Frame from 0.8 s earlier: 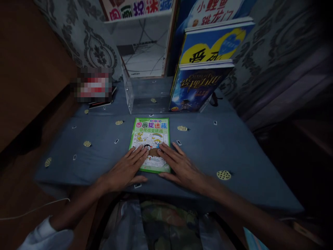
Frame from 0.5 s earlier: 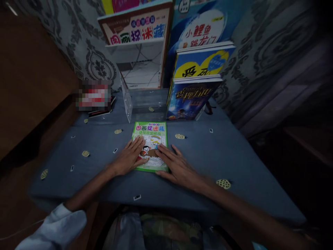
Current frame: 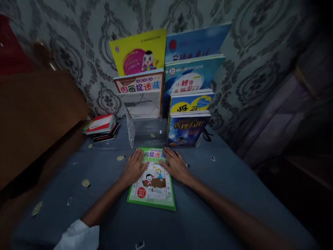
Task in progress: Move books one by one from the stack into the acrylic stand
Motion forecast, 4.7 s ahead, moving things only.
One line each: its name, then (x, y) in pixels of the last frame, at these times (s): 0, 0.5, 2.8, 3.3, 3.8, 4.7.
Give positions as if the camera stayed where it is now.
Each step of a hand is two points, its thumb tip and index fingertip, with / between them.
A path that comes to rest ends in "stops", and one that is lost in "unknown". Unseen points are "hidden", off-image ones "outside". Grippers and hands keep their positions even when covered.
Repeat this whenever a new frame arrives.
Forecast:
green children's picture book: (152, 176) (152, 183) (131, 85) (136, 94) (138, 94) (140, 94)
right hand: (161, 161)/(160, 151) (165, 174)/(162, 161) (154, 85)/(153, 83) (161, 93)/(158, 85) (159, 94)/(156, 88) (156, 98)/(153, 90)

